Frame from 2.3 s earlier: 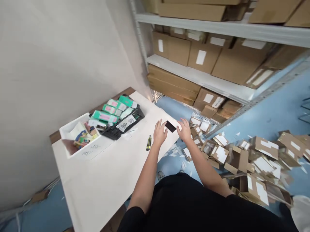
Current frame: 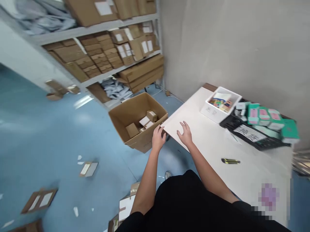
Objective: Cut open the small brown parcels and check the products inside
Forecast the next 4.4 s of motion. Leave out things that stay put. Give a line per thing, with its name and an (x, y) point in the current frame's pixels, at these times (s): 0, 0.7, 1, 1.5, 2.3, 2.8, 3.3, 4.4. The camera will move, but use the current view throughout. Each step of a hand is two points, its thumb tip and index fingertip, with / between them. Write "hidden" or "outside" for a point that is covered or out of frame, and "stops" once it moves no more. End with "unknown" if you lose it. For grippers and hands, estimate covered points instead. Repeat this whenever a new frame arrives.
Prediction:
small brown taped parcel with white label: (152, 116) (152, 116) (152, 116) (152, 116) (152, 116) (148, 117) (142, 109) (211, 130)
left hand: (164, 133)/(164, 127) (135, 120)/(133, 116) (133, 109)/(131, 105) (140, 113)/(139, 110) (148, 122)/(148, 119) (148, 119)/(144, 117) (138, 110)/(137, 107) (203, 130)/(208, 126)
right hand: (178, 131)/(180, 123) (146, 113)/(145, 108) (142, 104)/(140, 100) (148, 109)/(147, 105) (152, 117)/(152, 116) (150, 117)/(148, 115) (142, 108)/(140, 105) (210, 135)/(210, 132)

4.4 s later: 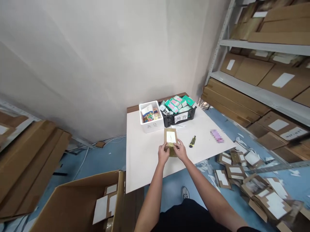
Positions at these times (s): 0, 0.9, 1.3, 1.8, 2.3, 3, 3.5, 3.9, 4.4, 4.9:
small brown taped parcel with white label: (170, 140) (180, 143) (181, 145) (179, 147) (182, 145) (184, 143) (185, 144) (187, 142) (185, 144) (178, 143)
black and yellow utility knife: (193, 141) (193, 141) (192, 142) (189, 147) (196, 139) (183, 138) (184, 139) (195, 150) (198, 147) (192, 141)
left hand: (168, 150)/(167, 143) (176, 147)/(178, 134) (181, 146)/(176, 133) (182, 146)/(175, 133) (185, 146)/(176, 135) (187, 148)/(179, 135) (186, 148)/(179, 135) (186, 148)/(180, 135) (186, 147)/(179, 137) (180, 142)/(176, 137)
right hand: (175, 148)/(173, 146) (186, 142)/(184, 135) (194, 137)/(193, 133) (192, 140)/(193, 138) (197, 130)/(197, 133) (183, 138)/(180, 133) (186, 141)/(183, 137) (197, 152)/(193, 149) (191, 142)/(197, 139) (191, 134)/(191, 137)

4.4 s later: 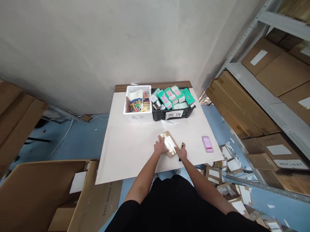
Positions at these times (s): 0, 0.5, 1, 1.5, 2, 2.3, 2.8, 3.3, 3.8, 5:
small brown taped parcel with white label: (169, 144) (163, 141) (162, 141) (162, 140) (164, 141) (158, 141) (160, 143) (159, 143) (160, 143) (165, 145)
black and yellow utility knife: (182, 151) (179, 142) (178, 146) (178, 152) (174, 149) (169, 134) (173, 151) (178, 146) (176, 148) (177, 142)
left hand: (168, 151)/(164, 137) (163, 144)/(160, 137) unknown
right hand: (175, 147)/(183, 143) (178, 138)/(177, 140) (174, 141)/(175, 144) (174, 145)/(175, 149) (170, 145)/(173, 146) (164, 134)/(168, 134) (166, 149)/(172, 148) (176, 139)/(176, 143) (172, 141)/(173, 146) (170, 141)/(175, 140)

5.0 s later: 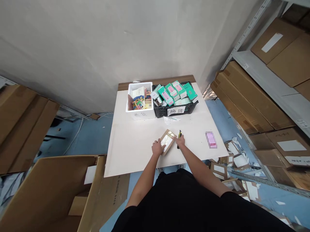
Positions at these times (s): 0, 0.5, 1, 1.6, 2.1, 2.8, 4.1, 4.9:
small brown taped parcel with white label: (167, 141) (168, 142) (169, 143) (157, 142) (154, 140) (154, 140) (155, 140) (153, 142)
black and yellow utility knife: (179, 139) (178, 137) (178, 139) (167, 145) (165, 147) (158, 143) (161, 153) (171, 140)
left hand: (165, 144)/(160, 139) (166, 145)/(161, 139) (165, 144)/(163, 141) (150, 145)/(148, 142) unknown
right hand: (173, 137)/(178, 136) (173, 136)/(177, 135) (174, 136)/(177, 137) (166, 139)/(165, 142) (163, 141)/(163, 143) (155, 141)/(157, 137) (162, 159)/(160, 152) (168, 137)/(173, 133)

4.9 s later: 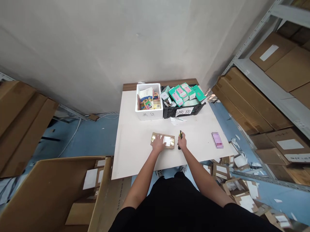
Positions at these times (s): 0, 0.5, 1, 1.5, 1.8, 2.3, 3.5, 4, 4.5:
black and yellow utility knife: (180, 139) (179, 145) (183, 150) (183, 150) (176, 150) (178, 134) (179, 142) (180, 143) (185, 155)
right hand: (178, 136)/(182, 133) (177, 142)/(177, 139) (178, 146)/(179, 144) (178, 146)/(179, 144) (171, 146)/(178, 142) (172, 133)/(181, 129) (174, 137)/(177, 143) (175, 137)/(178, 144) (183, 151)/(183, 153)

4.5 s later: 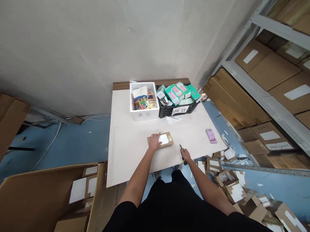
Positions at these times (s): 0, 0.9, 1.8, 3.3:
small brown taped parcel with white label: (161, 140) (169, 140) (171, 142) (175, 142)
black and yellow utility knife: (183, 154) (189, 141) stops
right hand: (181, 150)/(182, 152) (172, 145)/(168, 141) (173, 144)/(172, 133) (181, 135)/(182, 130)

